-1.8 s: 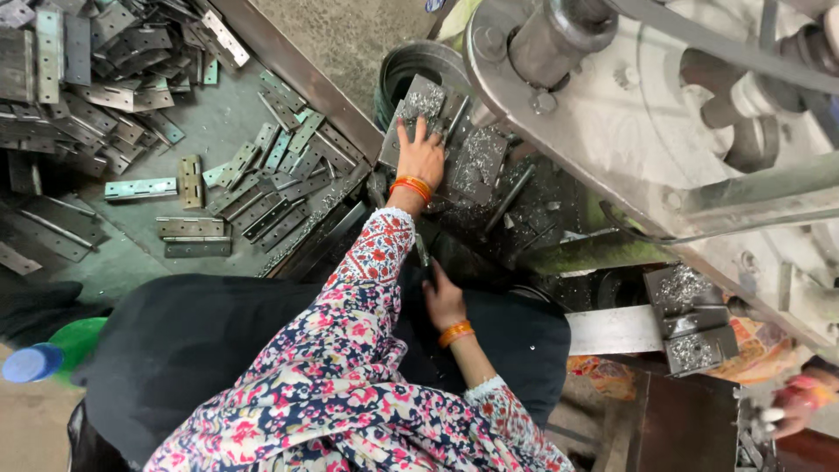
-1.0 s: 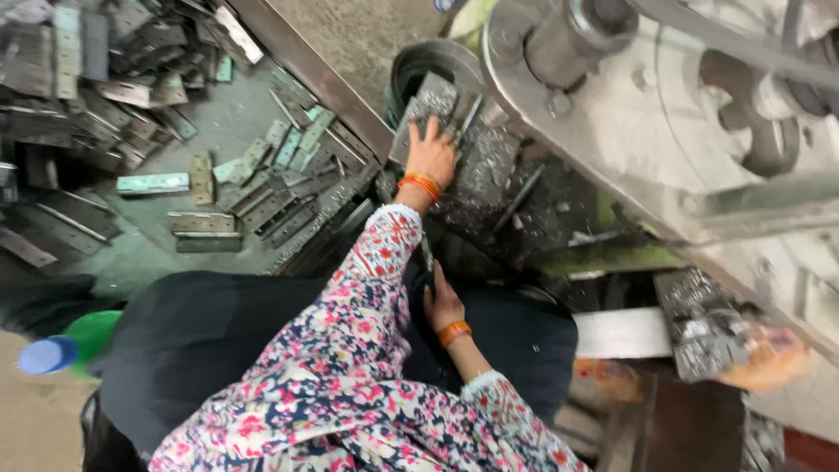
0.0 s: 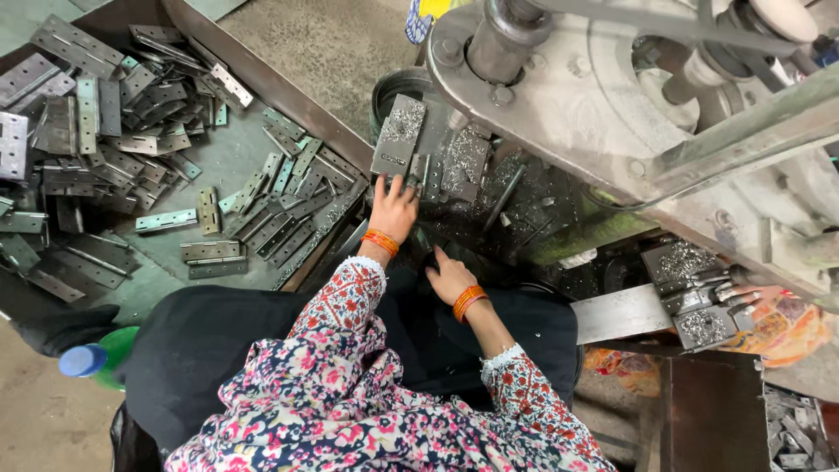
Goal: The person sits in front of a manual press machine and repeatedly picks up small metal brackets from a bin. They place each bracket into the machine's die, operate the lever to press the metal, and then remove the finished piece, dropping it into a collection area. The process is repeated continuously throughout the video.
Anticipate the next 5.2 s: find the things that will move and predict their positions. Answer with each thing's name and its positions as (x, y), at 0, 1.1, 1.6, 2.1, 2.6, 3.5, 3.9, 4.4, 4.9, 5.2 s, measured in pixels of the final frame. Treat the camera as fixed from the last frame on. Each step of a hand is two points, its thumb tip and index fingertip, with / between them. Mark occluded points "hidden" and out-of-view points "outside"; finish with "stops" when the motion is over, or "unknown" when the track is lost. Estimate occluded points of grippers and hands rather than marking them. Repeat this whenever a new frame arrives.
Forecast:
press lever with dark wrapped handle: (425, 241) (431, 214) (423, 258) (421, 250) (427, 237) (419, 255) (418, 249) (418, 231) stops
dark steel hinge: (423, 173) (428, 156) (431, 159) (430, 149) (431, 142) (433, 132) (427, 124) (435, 122) stops
shiny steel hinge: (273, 233) (273, 233) (273, 233) (273, 233) (273, 233) (273, 233) (273, 233) (264, 222) (343, 160) (427, 159)
left hand: (412, 205)/(415, 190) (419, 188)/(418, 176) (421, 188)/(420, 182) (421, 174)/(421, 167) (422, 167)/(421, 162) (424, 163)/(423, 156) (417, 159)/(419, 145) (284, 223)/(282, 217) (365, 170)/(343, 149) (413, 168)/(415, 161)
right hand: (427, 270)/(437, 244) (432, 224)/(437, 201) (420, 291)/(434, 261) (423, 285)/(434, 256) (434, 268)/(439, 244) (420, 286)/(428, 259) (422, 277)/(432, 248) (429, 254)/(432, 231) stops

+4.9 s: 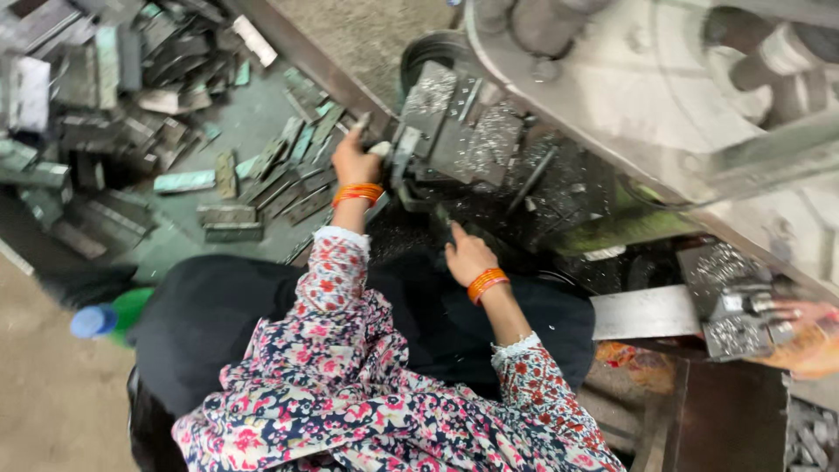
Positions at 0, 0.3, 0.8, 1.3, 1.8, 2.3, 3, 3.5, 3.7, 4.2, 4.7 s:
press lever with dark wrapped handle: (443, 216) (443, 216) (443, 217) (429, 239) (434, 223) (440, 223) (443, 229) (436, 246) (438, 239) (444, 228) (441, 225)
shiny steel hinge: (363, 138) (455, 142) (453, 135) (450, 123) (448, 117) (464, 111) (470, 117) (468, 123) (468, 120) (454, 162) (470, 175)
left hand: (386, 146)/(364, 121) (438, 147)/(441, 140) (437, 166)/(436, 163) (440, 157)/(438, 151) (438, 152)/(438, 147) (443, 144)/(447, 132) (443, 149)/(448, 138) (447, 144)/(453, 131) (445, 146)/(449, 136) (427, 192)/(430, 178) (429, 174)/(432, 159)
right hand: (449, 245)/(455, 222) (446, 244)/(453, 220) (443, 247)/(451, 221) (430, 274)/(441, 243) (441, 255)/(449, 231) (438, 261)/(450, 232) (439, 268)/(451, 239) (431, 283)/(443, 255) (436, 274)/(448, 246) (444, 258)/(454, 232) (481, 194)/(497, 171)

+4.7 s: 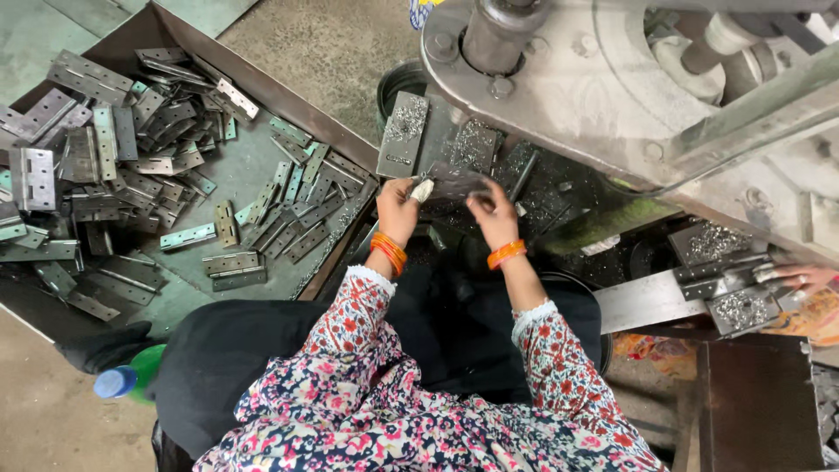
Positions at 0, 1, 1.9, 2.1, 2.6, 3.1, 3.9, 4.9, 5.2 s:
press lever with dark wrapped handle: (435, 237) (439, 254) (439, 256) (441, 245) (439, 253) (436, 261) (436, 236) (441, 232) (441, 230)
shiny steel hinge: (452, 186) (436, 154) (438, 143) (441, 140) (439, 135) (438, 128) (442, 113) stops
gray steel hinge: (304, 244) (304, 244) (304, 244) (304, 244) (304, 244) (304, 244) (307, 231) (342, 169) (437, 151)
left hand: (416, 192)/(417, 177) (431, 182)/(430, 177) (433, 171)/(433, 156) (434, 163)/(434, 153) (433, 166)/(435, 151) (433, 157)/(433, 140) (314, 236)/(312, 233) (354, 174)/(333, 149) (427, 168)/(427, 159)
right hand: (469, 202)/(480, 179) (440, 296)/(453, 260) (438, 288)/(451, 258) (442, 274)/(457, 248) (440, 284)/(449, 252) (439, 294)/(446, 263) (448, 266)/(450, 239) (451, 262)/(453, 236) (450, 259)/(453, 233)

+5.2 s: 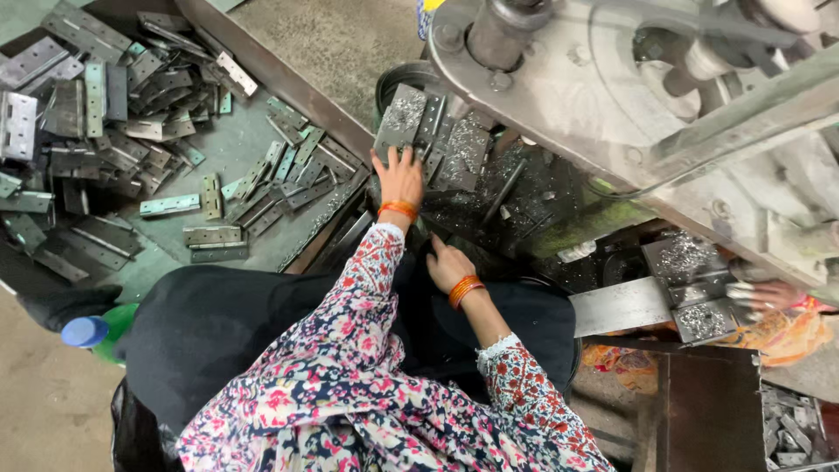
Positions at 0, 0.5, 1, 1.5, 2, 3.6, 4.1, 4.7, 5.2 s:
press lever with dark wrapped handle: (423, 229) (421, 229) (424, 230) (417, 249) (413, 261) (437, 201) (437, 201) (437, 201) (425, 263)
gray steel hinge: (426, 151) (426, 150) (426, 133) (418, 140) (417, 137) (441, 138) (441, 140) (433, 132) (432, 127)
left hand: (415, 167)/(416, 159) (411, 183)/(410, 177) (417, 167)/(412, 165) (418, 176)/(414, 169) (414, 171)/(414, 163) (402, 174)/(413, 161) (409, 183)/(421, 164) (422, 163)/(423, 157) (426, 166)/(427, 153)
right hand: (430, 257)/(435, 233) (425, 258)/(433, 232) (428, 262)/(436, 233) (417, 278)/(428, 247) (409, 288)/(420, 260) (400, 462)/(367, 463) (422, 389)/(410, 391) (429, 202)/(435, 169) (422, 313)/(441, 279)

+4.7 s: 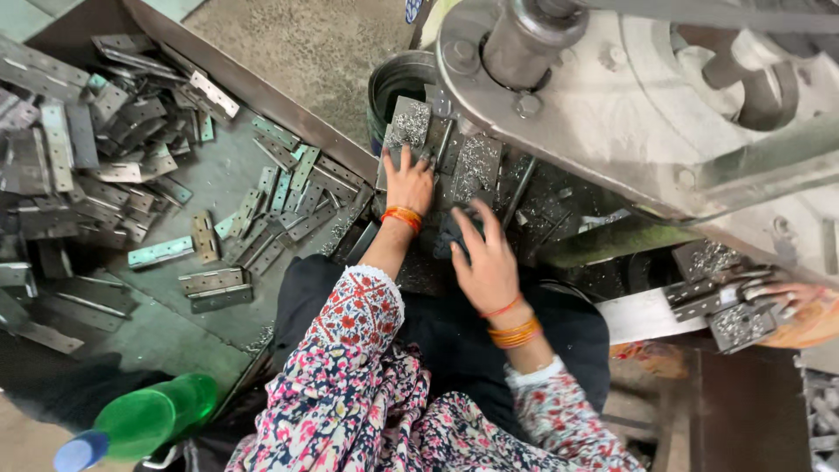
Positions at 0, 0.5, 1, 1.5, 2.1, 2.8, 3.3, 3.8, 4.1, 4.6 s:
press lever with dark wrapped handle: (450, 228) (440, 280) (455, 275) (457, 274) (456, 265) (450, 267) (442, 248) (442, 264) (445, 248) (446, 260)
gray steel hinge: (443, 147) (446, 143) (447, 138) (447, 139) (444, 182) (466, 178) (441, 169) (442, 162) stops
left hand: (429, 174)/(428, 165) (434, 178)/(434, 162) (437, 172)/(438, 154) (438, 178)/(437, 161) (429, 210)/(429, 200) (430, 180)/(420, 163) (432, 201)/(432, 185) (435, 194)/(434, 185) (436, 195)/(431, 188) (438, 189)/(435, 180)
right hand: (451, 244)/(456, 207) (442, 336)/(459, 298) (457, 322)/(471, 286) (456, 326)/(469, 286) (465, 311)/(477, 272) (486, 201)/(494, 183) (457, 249)/(461, 221) (443, 313)/(457, 272) (450, 292)/(465, 252) (447, 300)/(461, 263)

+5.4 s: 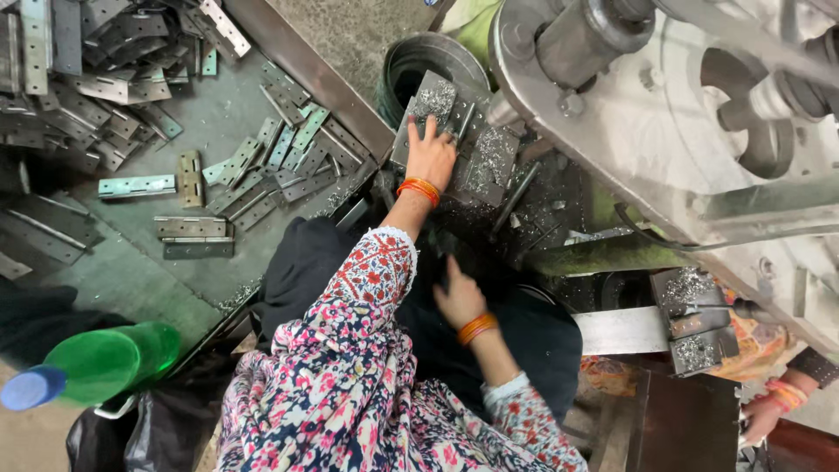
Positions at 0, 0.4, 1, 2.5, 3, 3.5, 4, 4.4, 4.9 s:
press lever with dark wrapped handle: (442, 245) (442, 235) (435, 238) (442, 225) stops
gray steel hinge: (463, 127) (464, 119) (466, 107) (475, 107) stops
dark gray steel hinge: hidden hidden hidden (260, 241) (261, 239) (262, 230) (453, 146) stops
left hand: (448, 150)/(449, 142) (448, 155)/(450, 143) (457, 141)/(454, 116) (256, 260)/(245, 236) (263, 254)/(258, 238) (262, 243)/(252, 221) (453, 190)/(451, 165) (445, 175)/(466, 151) (451, 164)/(471, 148)
right hand: (436, 289)/(453, 253) (438, 278)/(455, 243) (428, 280)/(448, 245) (448, 265)/(458, 231) (447, 266)/(457, 232) (444, 268)/(457, 233) stops

